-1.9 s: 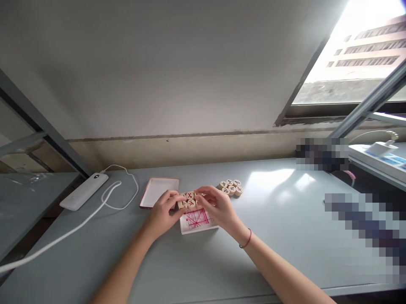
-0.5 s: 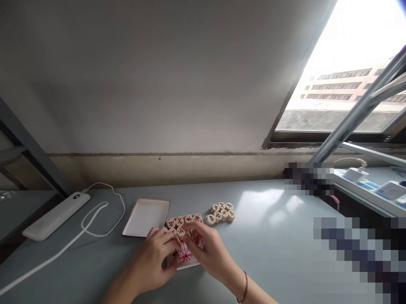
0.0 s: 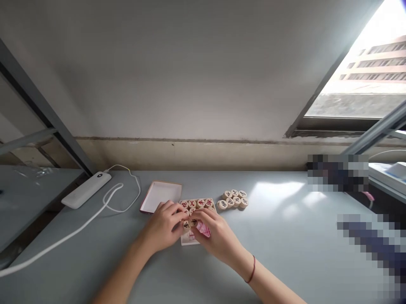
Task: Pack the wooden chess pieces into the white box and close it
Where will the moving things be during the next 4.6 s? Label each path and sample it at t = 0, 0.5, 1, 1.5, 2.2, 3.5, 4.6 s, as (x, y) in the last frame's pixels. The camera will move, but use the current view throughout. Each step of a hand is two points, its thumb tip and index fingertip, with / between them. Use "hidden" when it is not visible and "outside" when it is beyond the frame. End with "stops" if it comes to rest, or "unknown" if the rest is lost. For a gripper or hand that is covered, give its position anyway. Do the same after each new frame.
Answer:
round wooden chess piece: hidden hidden hidden hidden (223, 193) (225, 197) (195, 224)
left hand: (182, 221)/(188, 222) (178, 214)/(187, 216) (182, 215)/(189, 217) (181, 216)/(189, 218) (182, 217)/(189, 219) (199, 241)/(200, 230) (197, 224)/(201, 221)
right hand: (195, 226)/(188, 222) (201, 220)/(194, 217) (222, 199)/(223, 201) (224, 197)/(222, 199) (221, 191)/(220, 192) (224, 193)/(227, 203) (209, 209)/(206, 212)

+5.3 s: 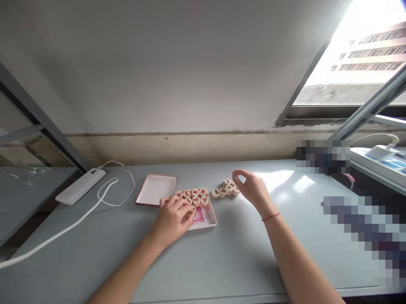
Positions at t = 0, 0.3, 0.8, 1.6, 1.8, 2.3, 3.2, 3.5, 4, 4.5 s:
round wooden chess piece: hidden (226, 182) (216, 180) (212, 192) (200, 211) (198, 210) stops
left hand: (191, 212)/(193, 215) (191, 212)/(192, 214) (189, 210)/(191, 205) (194, 213)/(197, 210) (197, 214)/(198, 214) (197, 213)/(198, 215) (190, 212)/(192, 215) (194, 217)/(196, 216) (197, 225)/(200, 217) (196, 224)/(200, 216)
right hand: (234, 176)/(231, 176) (226, 182)/(226, 180) (218, 181)/(216, 182) (209, 193)/(207, 190) (209, 197)/(203, 194) (205, 208)/(200, 208) (203, 206)/(203, 208) (228, 179)/(227, 178) (232, 181)/(230, 184) (230, 183)/(228, 182)

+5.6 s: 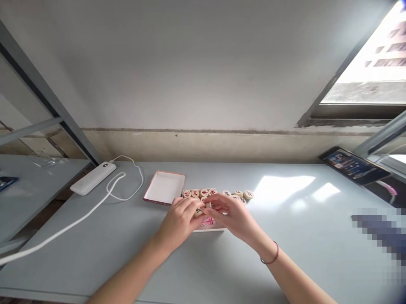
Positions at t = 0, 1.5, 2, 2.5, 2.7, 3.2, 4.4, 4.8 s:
round wooden chess piece: (208, 205) (216, 208) stops
round wooden chess piece: hidden (227, 194) (226, 195) (212, 203) (197, 215) (194, 223) stops
left hand: (206, 213)/(206, 207) (193, 216)/(197, 214) (200, 213)/(203, 207) (210, 211)/(214, 199) (192, 219)/(201, 217) (187, 228)/(198, 227) (186, 214)/(193, 216) (190, 209)/(196, 213)
right hand: (205, 209)/(204, 207) (228, 198)/(221, 190) (228, 198)/(222, 195) (211, 208)/(206, 203) (212, 205)/(209, 201) (211, 209)/(209, 204) (199, 227)/(196, 225) (238, 206)/(228, 198)

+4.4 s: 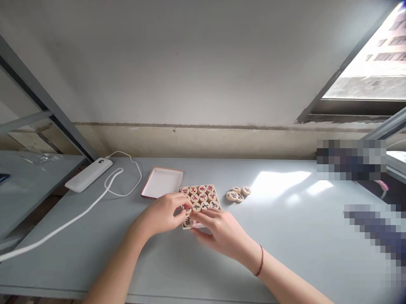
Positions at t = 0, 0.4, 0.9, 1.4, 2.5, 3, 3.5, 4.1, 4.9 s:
round wooden chess piece: (232, 195) (232, 196) (220, 193) (201, 209) (197, 220) (198, 220) hidden hidden hidden
round wooden chess piece: hidden hidden hidden (239, 197) (239, 197) (239, 197) (239, 197) (234, 199) (205, 208)
left hand: (183, 211)/(191, 213) (187, 206)/(194, 209) (201, 209)/(205, 195) (199, 213)/(204, 208) (199, 231)/(203, 223) (195, 232)/(199, 211) (206, 234)/(207, 221) (208, 236)/(212, 217) (208, 207)/(209, 202)
right hand: (196, 224)/(194, 221) (235, 202)/(225, 194) (217, 196)/(215, 193) (208, 204)/(207, 203) (215, 214)/(205, 209) (201, 224)/(200, 224) (232, 196)/(229, 181) (233, 198)/(225, 192) (209, 213)/(197, 207)

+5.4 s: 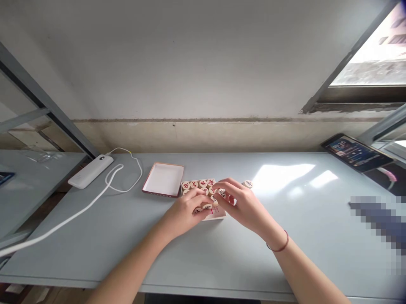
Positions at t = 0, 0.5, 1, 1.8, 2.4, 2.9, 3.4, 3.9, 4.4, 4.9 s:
round wooden chess piece: (248, 184) (248, 184) (248, 184) (248, 184) (236, 183) (213, 193) (212, 190) (223, 187) stops
left hand: (210, 209)/(214, 206) (214, 219)/(215, 207) (209, 221)/(208, 205) (211, 219)/(216, 209) (218, 219)/(223, 204) (210, 203)/(211, 188) (204, 200)/(209, 191) (210, 207)/(213, 205) (219, 215)/(220, 214) (223, 216)/(222, 216)
right hand: (218, 195)/(211, 192) (217, 196)/(211, 197) (221, 211)/(209, 209) (238, 181)/(237, 178) (233, 185)/(228, 182) (209, 194)/(208, 191) (210, 190)/(209, 187) (224, 181)/(221, 186) stops

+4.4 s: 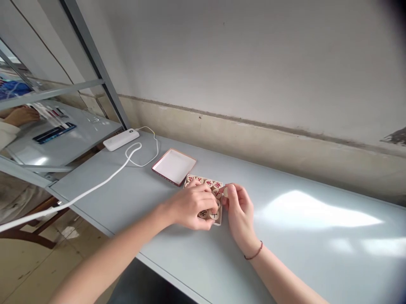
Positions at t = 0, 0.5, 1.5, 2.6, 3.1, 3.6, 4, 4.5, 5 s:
printed chess box lid: (174, 166) (174, 166) (174, 166) (174, 166) (172, 161) (206, 179) (200, 191) (200, 189) (203, 187)
round wooden chess piece: (226, 192) (224, 192) (226, 190) (214, 212) (212, 213) (212, 213) hidden hidden hidden
left hand: (212, 217)/(212, 216) (216, 219)/(214, 219) (211, 220)/(216, 207) (195, 185)/(201, 182) (180, 171)/(183, 173) (180, 177)/(184, 174) (182, 183)/(186, 182) (181, 190)/(184, 186) (184, 163)/(186, 166)
right hand: (230, 186)/(225, 191) (229, 185)/(224, 191) (223, 189)/(226, 185) (218, 220)/(214, 219) (219, 214)/(212, 209) (225, 198)/(230, 177) (214, 197)/(213, 188) (209, 210)/(210, 190) (227, 184)/(225, 189)

